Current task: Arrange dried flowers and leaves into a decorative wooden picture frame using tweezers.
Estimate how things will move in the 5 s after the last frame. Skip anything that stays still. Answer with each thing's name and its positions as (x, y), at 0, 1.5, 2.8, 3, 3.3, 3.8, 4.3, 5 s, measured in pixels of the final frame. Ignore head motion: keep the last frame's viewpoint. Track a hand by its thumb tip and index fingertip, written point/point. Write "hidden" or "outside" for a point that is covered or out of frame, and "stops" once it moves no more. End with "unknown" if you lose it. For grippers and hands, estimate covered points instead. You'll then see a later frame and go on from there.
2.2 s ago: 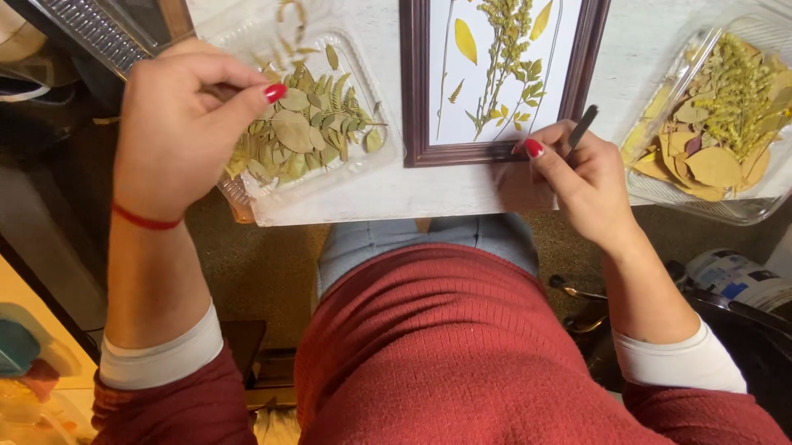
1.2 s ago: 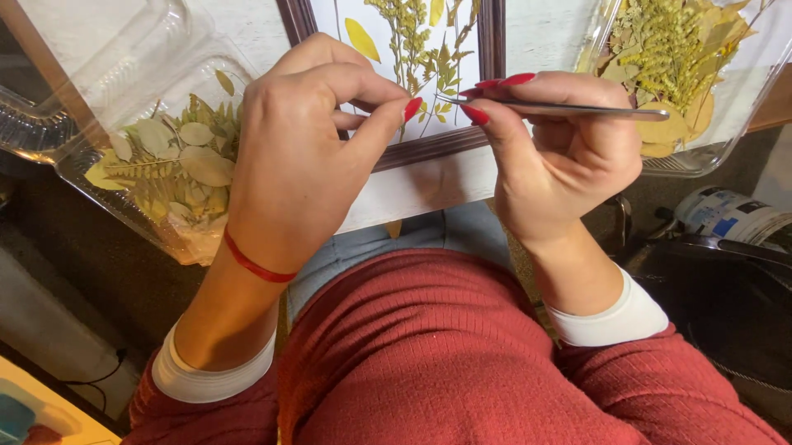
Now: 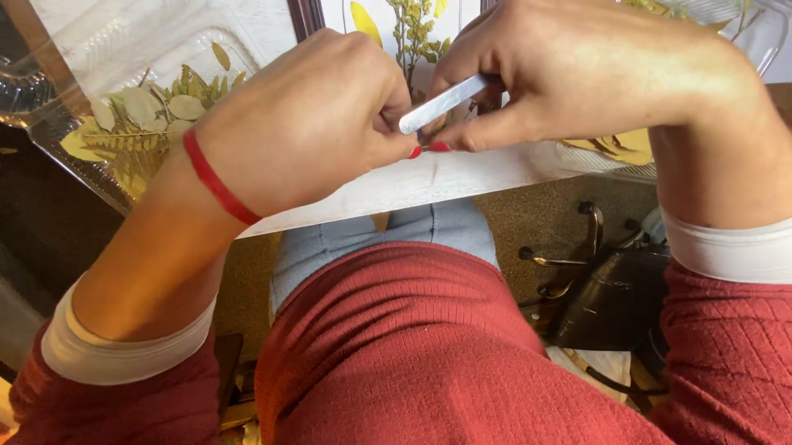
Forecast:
metal tweezers: (448, 101) (460, 97) (378, 30) (378, 31) (383, 39) (380, 35) (376, 50) (429, 91)
curled dried fern sprig: hidden (450, 160) (400, 238) stops
left hand: (410, 140)/(392, 122) (397, 144)/(397, 143) (360, 255)/(364, 252) (359, 255)/(363, 252) (358, 252)/(363, 250) stops
right hand: (454, 149)/(424, 117) (458, 144)/(431, 117) (375, 61)/(390, 55) (382, 59)/(395, 39) (382, 67)/(387, 47) (384, 60)/(399, 46) (387, 70)/(401, 55) (436, 24)/(429, 21)

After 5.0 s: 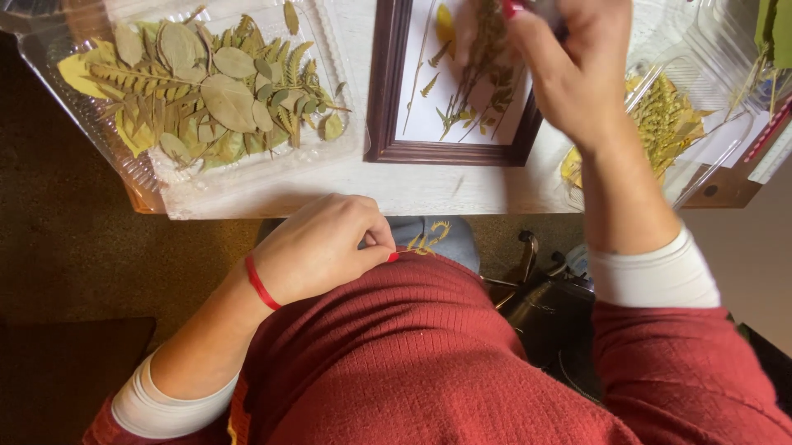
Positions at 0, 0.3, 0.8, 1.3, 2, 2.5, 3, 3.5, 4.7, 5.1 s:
metal tweezers: (495, 104) (520, 129) (475, 153) (486, 171) (494, 140) (538, 149) (485, 163) (492, 189) (480, 180) (587, 170)
curled dried fern sprig: (428, 239) (461, 224) (469, 217) (465, 209) (461, 208) (460, 204) (460, 200) (458, 204) stops
small fern tip: (439, 53) (439, 53) (452, 69) (461, 81) (458, 86) (458, 86) (466, 75) (459, 82) stops
left hand: (387, 252)/(385, 248) (413, 242)/(409, 237) (435, 233)/(433, 224) (436, 219)/(433, 213) (434, 214)/(432, 210) (433, 207)/(433, 202) (434, 204)/(433, 196) (432, 207)/(430, 200) stops
right hand: (511, 42)/(504, 36) (510, 102)/(504, 102) (453, 139)/(491, 118) (462, 166)/(491, 135) (469, 141)/(509, 115) (497, 146)/(531, 123) (462, 159)/(490, 134) (468, 184)/(497, 155) (458, 173)/(486, 150) (451, 174)/(482, 158)

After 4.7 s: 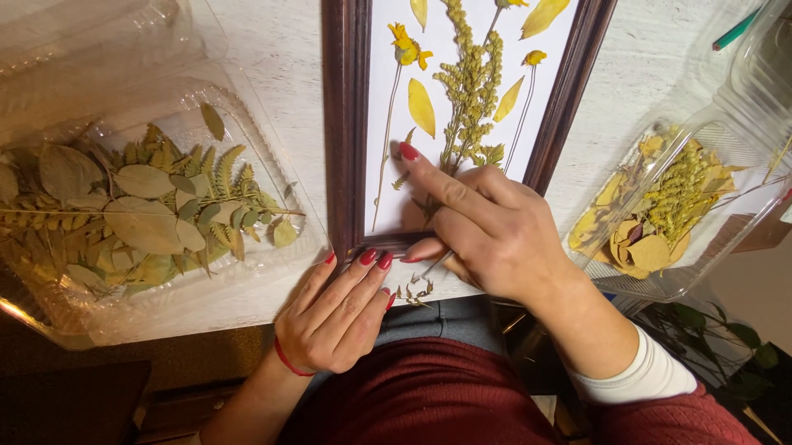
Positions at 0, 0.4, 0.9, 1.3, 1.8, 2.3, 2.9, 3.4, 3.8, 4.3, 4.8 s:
metal tweezers: (437, 263) (575, 258) outside (654, 230) (583, 165) (560, 165) (643, 240) (512, 224) (429, 213) (344, 203) (303, 220)
curled dried fern sprig: (415, 289) (414, 290) (420, 295) (458, 314) (474, 274) (475, 273) (478, 273) (485, 298) (484, 288) stops
small fern tip: (408, 138) (408, 144) (405, 155) stops
sprig with small yellow-green leaves: (488, 159) (488, 159) (488, 159) (488, 159) (488, 159) (483, 196) (441, 305) hidden hidden hidden hidden
left hand: (381, 295)/(383, 283) (383, 296)/(382, 283) (390, 297)/(390, 293) (428, 310)/(426, 300) (441, 285)/(435, 278) (442, 286)/(436, 278) (437, 286)/(437, 264) (439, 310)/(441, 293) (437, 303)/(437, 288) (441, 297)/(440, 272) (440, 299)/(431, 286)
right hand: (407, 255)/(445, 221) (399, 257)/(439, 232) outside/(681, 229) (630, 190)/(602, 216) (532, 167)/(534, 148) (515, 168)/(525, 155) (528, 272)/(520, 247) unknown

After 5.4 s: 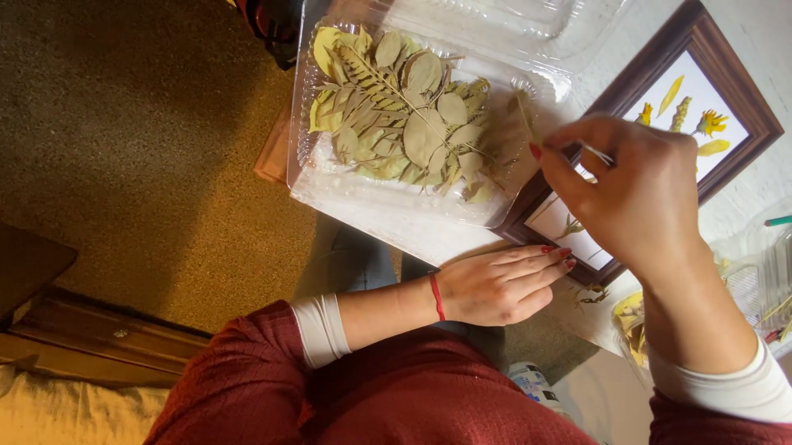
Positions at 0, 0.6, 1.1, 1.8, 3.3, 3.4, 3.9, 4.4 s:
metal tweezers: (596, 153) (492, 136) (469, 141) (658, 30) outside (603, 110) (557, 227) (522, 216)
thin stem with oval leaves: hidden hidden hidden (605, 125) outside outside (487, 56) (493, 39)
left hand: (540, 298)/(541, 283) (538, 299)/(542, 286) (539, 300)/(547, 284) (530, 301)/(530, 289) (336, 58)/(350, 55) (353, 28)/(366, 17) outside unknown
right hand: (548, 155)/(562, 145) (467, 133)/(474, 120) (451, 150)/(461, 136) (628, 100)/(618, 120) (538, 42)/(557, 5) (559, 106)/(565, 91) (532, 217)/(532, 205) (462, 188)/(467, 172)

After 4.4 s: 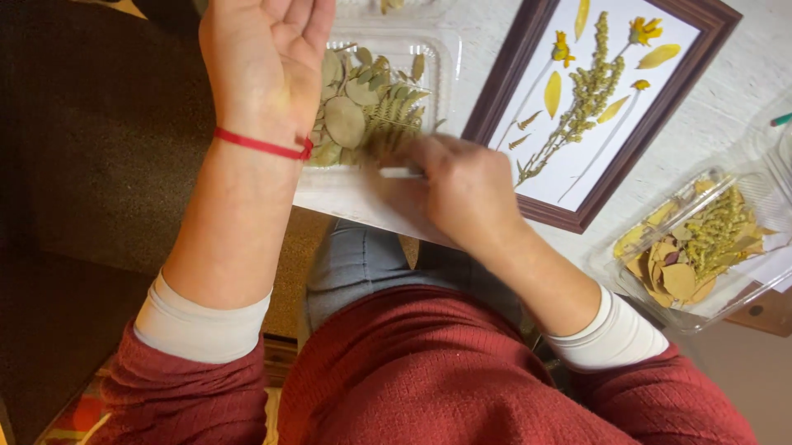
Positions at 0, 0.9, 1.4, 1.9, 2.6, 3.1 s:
metal tweezers: (467, 187) (396, 181) (401, 156) (406, 78) (511, 201) (574, 242)
thin stem with oval leaves: (384, 28) outside stops
long dried fern frond: (391, 117) (332, 145) (310, 131) stops
tiny green leaf sprig: hidden hidden hidden hidden (450, 124) (539, 215)
right hand: (403, 173)/(402, 157) (388, 185)/(392, 174) (380, 161)/(390, 156) (412, 80)/(413, 62) (468, 172)/(469, 164) (549, 237)/(557, 223)

